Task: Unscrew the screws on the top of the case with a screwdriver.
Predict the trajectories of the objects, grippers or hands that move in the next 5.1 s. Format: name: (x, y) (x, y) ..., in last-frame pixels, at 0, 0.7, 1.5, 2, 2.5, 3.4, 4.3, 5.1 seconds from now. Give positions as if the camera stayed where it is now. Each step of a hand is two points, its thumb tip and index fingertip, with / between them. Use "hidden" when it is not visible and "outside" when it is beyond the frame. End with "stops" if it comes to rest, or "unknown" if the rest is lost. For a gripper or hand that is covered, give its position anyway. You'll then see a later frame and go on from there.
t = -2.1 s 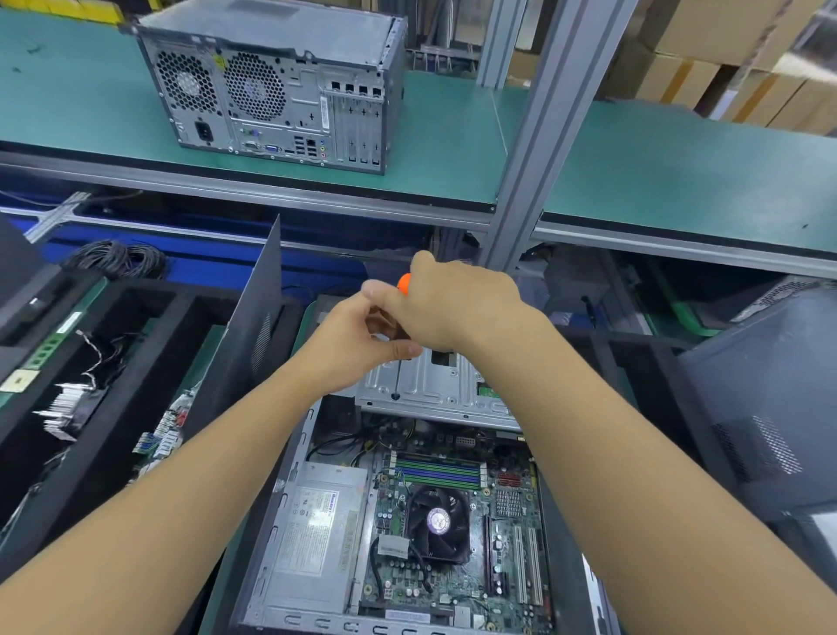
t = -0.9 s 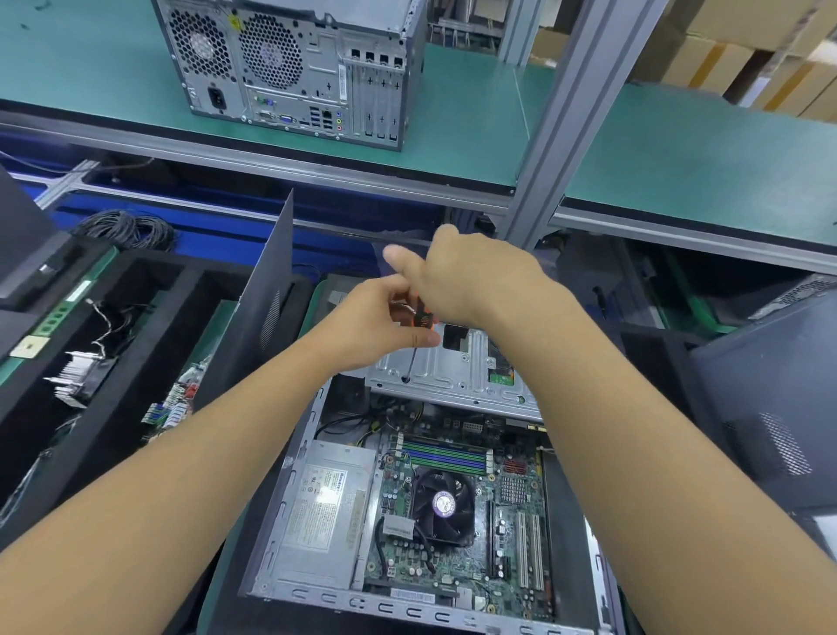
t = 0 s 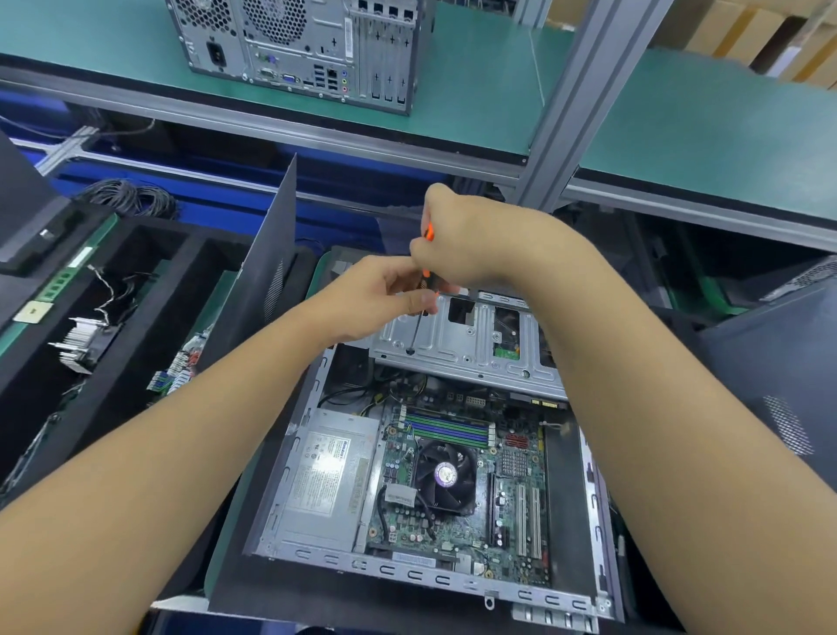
orange and black screwdriver: (426, 276) (430, 272) (431, 276) (433, 278) (427, 272) (431, 287) (469, 268) (478, 247)
left hand: (436, 296)/(451, 281) (439, 298)/(449, 288) (433, 303)/(438, 292) (435, 296)/(451, 288) (443, 292)/(455, 276) (434, 305)/(441, 293) (385, 397)/(382, 407) (404, 381)/(404, 398)
right hand: (415, 242)/(430, 232) (431, 260)/(419, 256) (406, 230)/(413, 224) (419, 271)/(427, 258) (415, 242)/(428, 230) (387, 255)/(419, 231) (465, 208)/(468, 200) (491, 181)/(490, 183)

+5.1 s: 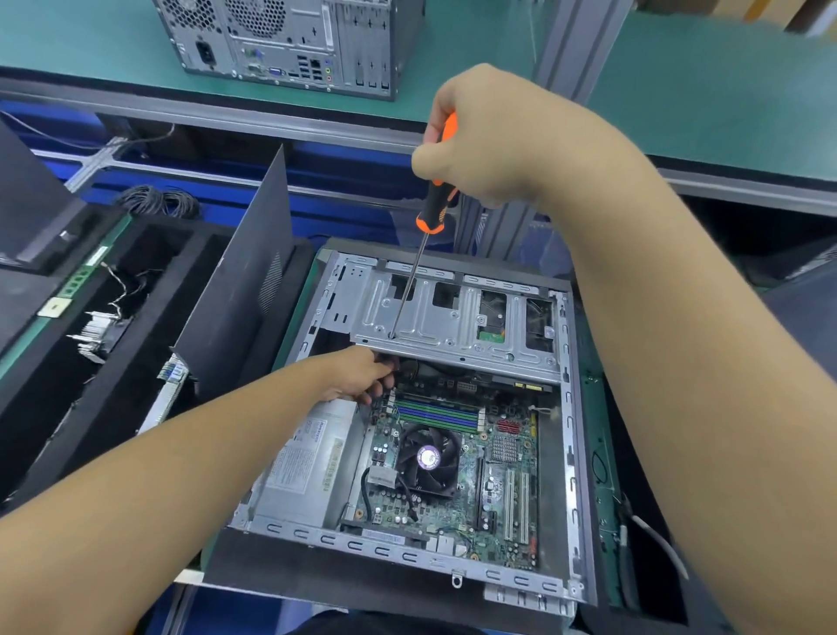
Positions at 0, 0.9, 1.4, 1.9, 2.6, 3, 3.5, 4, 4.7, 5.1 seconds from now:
orange and black screwdriver: (430, 223) (525, 102) (553, 117) (703, 245) outside outside (702, 373) (56, 487) outside outside
left hand: (391, 366)/(391, 383) (398, 371)/(402, 388) (453, 279)/(467, 284) (576, 315)/(588, 325) (639, 483)/(645, 501) (634, 482)/(628, 487) (630, 357)/(674, 339) (192, 341)/(214, 341) outside outside
right hand: (432, 152)/(441, 156) outside (620, 59)/(637, 97) (704, 276)/(722, 276) (832, 521)/(811, 463) (826, 506)/(808, 465) (626, 399)/(623, 355) (162, 480)/(135, 459) outside outside

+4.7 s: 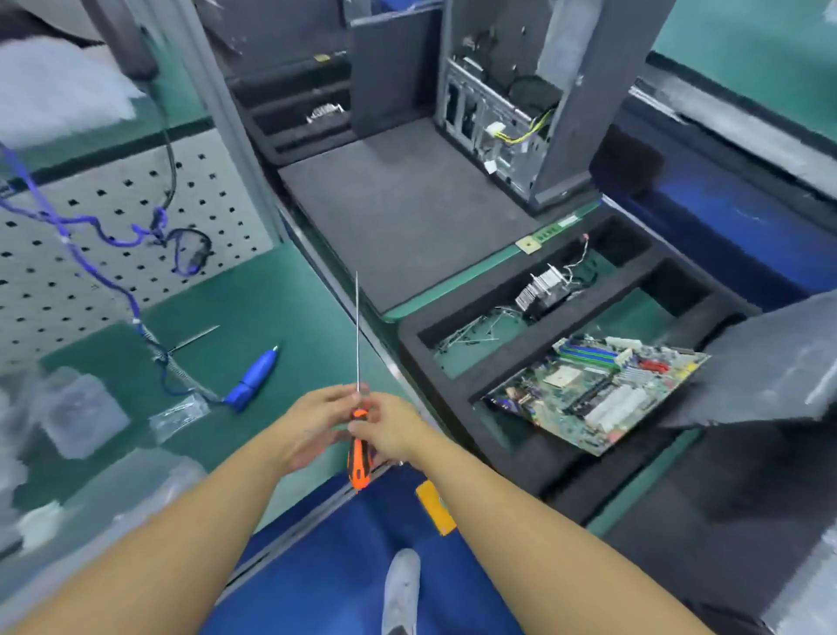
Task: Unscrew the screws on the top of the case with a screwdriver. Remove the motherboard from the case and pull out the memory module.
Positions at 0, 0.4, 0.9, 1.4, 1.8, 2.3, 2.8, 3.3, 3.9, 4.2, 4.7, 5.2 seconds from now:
orange and black screwdriver: (358, 408) (320, 399) (299, 409) (311, 380) hidden hidden hidden hidden hidden hidden hidden hidden
left hand: (361, 397)/(371, 390) (326, 403)/(330, 396) (299, 420)/(312, 413) (471, 304)/(488, 316) (816, 404)/outside outside outside outside outside outside outside outside
right hand: (355, 428)/(351, 419) (318, 444)/(310, 415) (313, 458)/(298, 445) (459, 397)/(444, 402) (790, 466)/(776, 461) outside outside outside outside outside outside outside

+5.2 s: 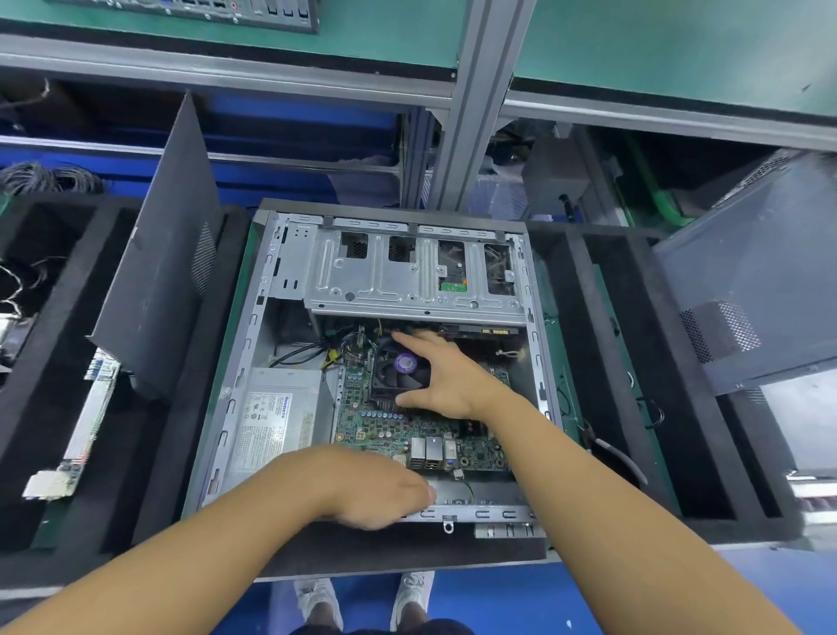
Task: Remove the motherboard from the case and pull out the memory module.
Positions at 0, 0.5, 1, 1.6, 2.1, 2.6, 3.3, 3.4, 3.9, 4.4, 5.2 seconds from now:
left hand: (431, 491)/(416, 509) (395, 404)/(377, 344) (403, 404)/(396, 352) (403, 389)/(391, 339) (404, 370)/(394, 326) (389, 386)/(378, 336) (388, 385)/(391, 335) (387, 382)/(391, 336) (385, 390)/(396, 339) (393, 379)/(397, 328) (390, 386)/(390, 327)
right hand: (393, 398)/(395, 328) (392, 402)/(396, 334) (409, 408)/(422, 336) (412, 455)/(420, 434) (416, 447)/(419, 427) (415, 465)/(419, 447) (418, 468)/(417, 449) (418, 465)/(418, 447) (421, 465)/(416, 456) (402, 476)/(421, 443) (403, 469)/(420, 442)

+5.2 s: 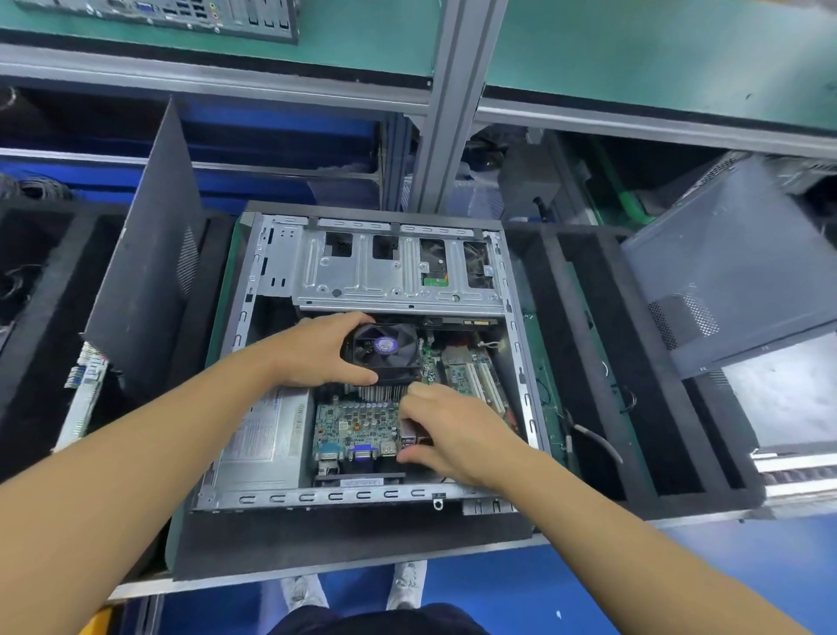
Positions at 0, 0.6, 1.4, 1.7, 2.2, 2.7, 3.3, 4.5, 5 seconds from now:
green motherboard with CPU fan: (403, 401) (406, 386) (406, 391) (404, 386) (405, 376) (401, 365) (407, 368) (402, 376) (401, 383)
left hand: (378, 376)/(376, 321) (372, 368)/(340, 323) (369, 372)/(349, 318) (360, 371)/(343, 318) (367, 348)/(348, 314) (360, 348)/(334, 322) (331, 427)/(345, 318) (336, 422)/(295, 386) (364, 369)/(352, 313)
right hand: (393, 454)/(409, 427) (396, 434)/(407, 413) (391, 445)/(405, 421) (389, 442)/(405, 417) (389, 422)/(403, 398) (391, 401)/(402, 378) (396, 394)/(401, 371) (395, 408)/(405, 391) (388, 418)/(403, 406)

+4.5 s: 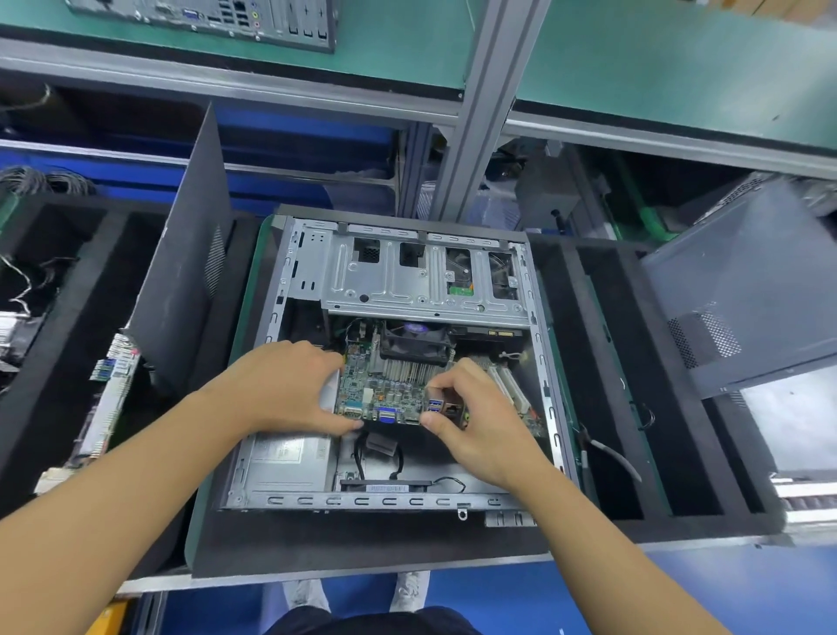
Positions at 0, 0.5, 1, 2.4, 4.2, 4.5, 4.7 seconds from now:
green motherboard with CPU fan: (429, 384) (428, 390) (444, 400) (435, 413) (429, 295) (443, 234) (446, 265)
left hand: (364, 426)/(323, 389) (394, 375)/(379, 319) (453, 350)/(401, 348) (485, 344)/(398, 313) (436, 266)/(416, 252) (454, 180)/(417, 186) (450, 175)/(438, 175)
right hand: (421, 415)/(432, 399) (414, 425)/(429, 413) (419, 423)/(426, 395) (455, 446)/(461, 430) (517, 246)/(494, 270) (549, 168)/(521, 185) (489, 289)/(494, 250)

